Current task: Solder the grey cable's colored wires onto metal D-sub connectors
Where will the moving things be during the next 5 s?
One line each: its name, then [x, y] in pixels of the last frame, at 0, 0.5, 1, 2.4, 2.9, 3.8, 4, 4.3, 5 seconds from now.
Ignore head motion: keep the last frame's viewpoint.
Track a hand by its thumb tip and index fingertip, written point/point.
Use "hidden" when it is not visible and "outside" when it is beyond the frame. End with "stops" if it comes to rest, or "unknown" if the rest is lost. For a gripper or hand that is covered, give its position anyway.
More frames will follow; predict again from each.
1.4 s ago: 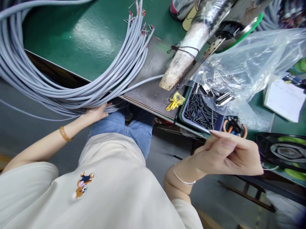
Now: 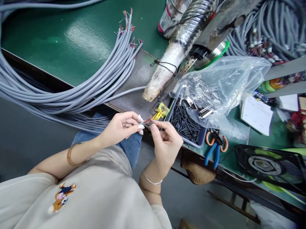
grey cable with colored wires: [141, 123] [139, 123] [139, 122] [141, 127] [139, 123] [137, 126] [137, 125] [137, 133] [130, 118]
thin silver solder wire: [173, 111] [170, 113] [169, 112] [165, 114] [164, 114] [166, 114] [165, 117] [169, 125] [168, 125]
left hand: [146, 128]/[143, 124] [143, 125]/[142, 125] [147, 122]/[142, 129] [151, 133]/[142, 132] [150, 130]/[141, 124] [146, 130]/[142, 132] [146, 131]/[139, 131] [145, 141]/[137, 139] [138, 124]/[132, 125]
right hand: [152, 124]/[149, 122] [149, 125]/[147, 128] [155, 124]/[154, 119] [147, 126]/[149, 129] [147, 125]/[146, 126] [145, 127]/[143, 132] [157, 129]/[152, 131] [145, 139]/[142, 138] [144, 145]/[143, 145]

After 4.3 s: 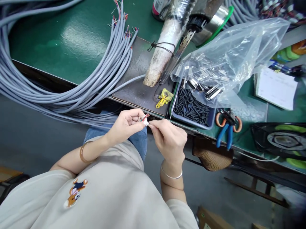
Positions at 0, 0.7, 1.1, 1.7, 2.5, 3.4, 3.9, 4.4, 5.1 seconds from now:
grey cable with colored wires: [142, 120] [133, 107] [142, 129] [136, 109] [146, 116] [140, 104] [140, 102] [145, 103] [143, 103]
metal D-sub connector: hidden hidden hidden hidden [171, 124] [155, 112] [162, 102] [162, 100] [160, 103]
thin silver solder wire: [173, 108] [172, 108] hidden hidden [182, 94] [171, 97] [175, 92] stops
left hand: [150, 126]/[143, 125] [142, 111]/[137, 114] [152, 133]/[148, 135] [145, 113]/[137, 113] [155, 121]/[150, 122] [149, 106]/[144, 109] [149, 103]/[142, 106] [153, 106]/[146, 109] [155, 104]/[147, 108]
right hand: [150, 125]/[147, 124] [150, 130]/[149, 131] [194, 106]/[194, 109] [186, 87]/[184, 88] [175, 116]/[180, 122] [154, 118]/[155, 117] [166, 110]/[166, 109] [159, 109]/[160, 107] [166, 111]/[167, 110]

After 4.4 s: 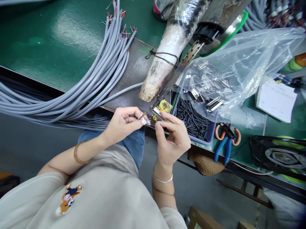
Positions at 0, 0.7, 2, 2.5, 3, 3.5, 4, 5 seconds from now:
metal D-sub connector: [159, 114] [157, 118] [152, 113] stops
thin silver solder wire: [174, 106] [176, 106] [170, 102] [169, 102] [169, 100] [171, 103] [168, 100] [171, 102]
left hand: [149, 122]/[141, 124] [150, 121]/[142, 124] [154, 116]/[142, 119] [151, 115]/[144, 118] [149, 115]/[143, 117] [147, 116]/[143, 119] [145, 114]/[145, 118] [149, 115]/[143, 118]
right hand: [155, 124]/[156, 124] [163, 128]/[164, 128] [152, 123]/[154, 125] [152, 121]/[155, 124] [150, 120]/[153, 124] [151, 120]/[155, 125] [151, 116]/[154, 120] [153, 121]/[154, 124]

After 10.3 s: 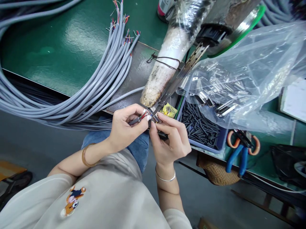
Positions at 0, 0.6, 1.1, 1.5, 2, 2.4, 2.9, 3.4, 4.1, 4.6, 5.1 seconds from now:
grey cable with colored wires: [137, 120] [136, 125] [137, 118] [138, 117] [136, 121] [135, 127] [137, 122] [137, 119] [137, 127] [135, 133] [134, 153]
metal D-sub connector: [153, 116] [154, 122] [153, 118] [152, 116] [152, 116] [154, 125] [152, 124] [155, 120] [154, 126] [158, 136] [158, 156]
thin silver solder wire: [171, 104] [174, 106] [170, 106] [170, 106] [170, 106] [189, 121] [174, 108] [175, 102] [179, 108] [178, 119] [179, 123]
left hand: [149, 117]/[146, 121] [149, 125]/[147, 127] [149, 120]/[145, 121] [149, 117]/[146, 119] [150, 119]/[145, 122] [148, 128]/[144, 130] [150, 121]/[148, 124] [150, 118]/[147, 121] [150, 126]/[150, 131] [147, 141]/[146, 135] [148, 162]/[149, 164]
right hand: [151, 123]/[153, 127] [158, 127]/[160, 130] [154, 125]/[155, 129] [151, 122]/[153, 127] [148, 124]/[149, 129] [192, 149]/[215, 144] [155, 127]/[156, 131] [154, 123]/[156, 127] [155, 129]/[157, 132] [153, 142]/[157, 149] [162, 139]/[165, 146]

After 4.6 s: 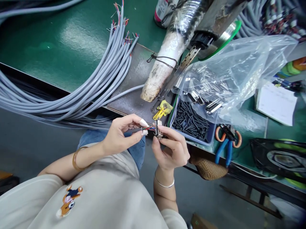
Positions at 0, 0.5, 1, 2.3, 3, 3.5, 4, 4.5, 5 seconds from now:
grey cable with colored wires: [136, 127] [136, 145] [135, 127] [142, 128] [137, 131] [136, 128] [136, 129] [136, 128] [136, 131]
metal D-sub connector: [158, 128] [158, 147] [150, 135] [152, 130] [149, 133] [150, 121] [149, 121] [147, 122] [146, 122]
thin silver solder wire: [175, 113] [176, 116] [175, 116] [175, 113] [173, 113] [172, 122] [175, 122] [174, 117] [175, 118]
left hand: [148, 133]/[147, 128] [149, 152]/[150, 154] [147, 134]/[138, 130] [148, 136]/[148, 133] [144, 133]/[145, 138] [148, 133]/[146, 129] [147, 133]/[145, 130] [143, 131]/[146, 129] [142, 131]/[148, 130]
right hand: [153, 135]/[156, 141] [161, 132]/[164, 138] [159, 136]/[161, 140] [155, 131]/[153, 123] [155, 131]/[150, 126] [143, 142]/[137, 133] [147, 139]/[147, 135] [150, 134]/[148, 132] [150, 131]/[149, 135]

